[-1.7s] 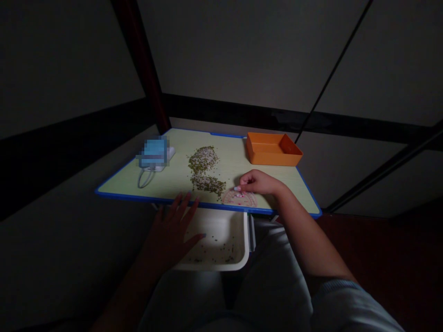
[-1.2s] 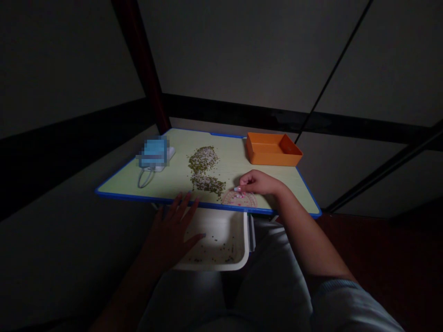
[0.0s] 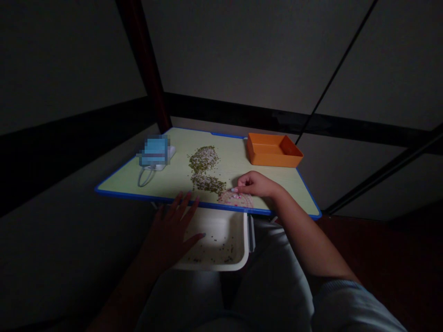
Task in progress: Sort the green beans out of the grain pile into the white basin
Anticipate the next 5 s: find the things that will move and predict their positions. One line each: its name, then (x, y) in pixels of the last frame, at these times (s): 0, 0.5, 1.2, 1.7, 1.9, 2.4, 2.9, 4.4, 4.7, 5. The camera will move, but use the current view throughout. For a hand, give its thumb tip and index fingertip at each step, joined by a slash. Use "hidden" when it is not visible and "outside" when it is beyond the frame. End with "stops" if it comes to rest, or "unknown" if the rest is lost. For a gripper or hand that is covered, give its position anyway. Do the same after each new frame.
pink transparent protractor: (235, 199) (241, 194) (245, 184) (239, 178) (238, 177) (232, 182) (236, 192) (247, 192) stops
right hand: (234, 192)/(244, 194) (239, 188)/(249, 191) (245, 177)/(252, 182) (240, 170)/(245, 174) (238, 169)/(243, 173) (232, 175)/(237, 179) (231, 184)/(241, 188) (243, 185)/(251, 188) stops

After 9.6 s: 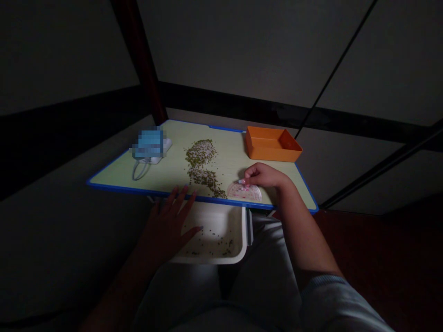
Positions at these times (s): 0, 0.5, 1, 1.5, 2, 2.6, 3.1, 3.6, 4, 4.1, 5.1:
pink transparent protractor: (244, 192) (243, 193) (244, 192) (243, 192) (238, 193) (246, 183) (249, 176) (249, 180) (254, 184) (253, 184) (250, 184)
right hand: (241, 184)/(249, 188) (240, 185)/(249, 188) (240, 185)/(249, 188) (240, 185)/(248, 188) (236, 185)/(246, 187) (244, 176)/(251, 180) (249, 167)/(255, 174) (248, 172)/(254, 177) (251, 176)/(257, 181) (250, 176)/(256, 181) (248, 174)/(255, 180)

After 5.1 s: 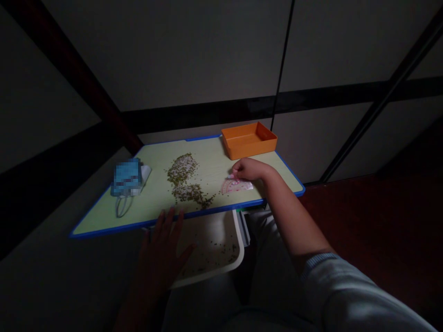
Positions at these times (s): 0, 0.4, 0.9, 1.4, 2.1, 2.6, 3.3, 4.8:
right hand: (232, 176)/(239, 180) (232, 175)/(240, 179) (229, 176)/(237, 180) (230, 178)/(238, 181) (231, 178)/(237, 181) (231, 180)/(238, 184) (228, 182)/(237, 185) (227, 184)/(237, 185)

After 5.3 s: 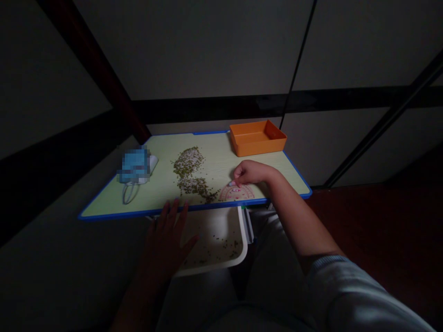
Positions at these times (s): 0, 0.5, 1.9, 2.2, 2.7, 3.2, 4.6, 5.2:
pink transparent protractor: (236, 193) (236, 199) (237, 184) (236, 184) (236, 185) (237, 174) (222, 193) (220, 191)
right hand: (232, 185)/(241, 186) (232, 191)/(241, 193) (236, 177)/(241, 181) (236, 175)/(240, 180) (234, 177)/(238, 182) (235, 167)/(240, 171) (217, 186)/(222, 188) (216, 184)/(222, 188)

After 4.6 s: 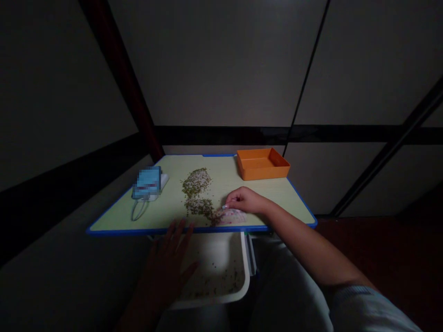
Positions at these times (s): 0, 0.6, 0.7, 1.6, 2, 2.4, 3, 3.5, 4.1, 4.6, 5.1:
pink transparent protractor: (228, 216) (226, 214) (227, 213) (232, 206) (231, 206) (236, 213) (237, 210) (235, 210) (233, 209) stops
right hand: (224, 209)/(228, 211) (222, 206)/(228, 210) (225, 205)/(230, 209) (230, 196)/(232, 202) (229, 198)/(233, 204) (232, 204)/(237, 209) (236, 202)/(241, 206) (233, 201)/(239, 206) (230, 200)/(237, 206) (230, 201)/(236, 206) (227, 202)/(233, 207)

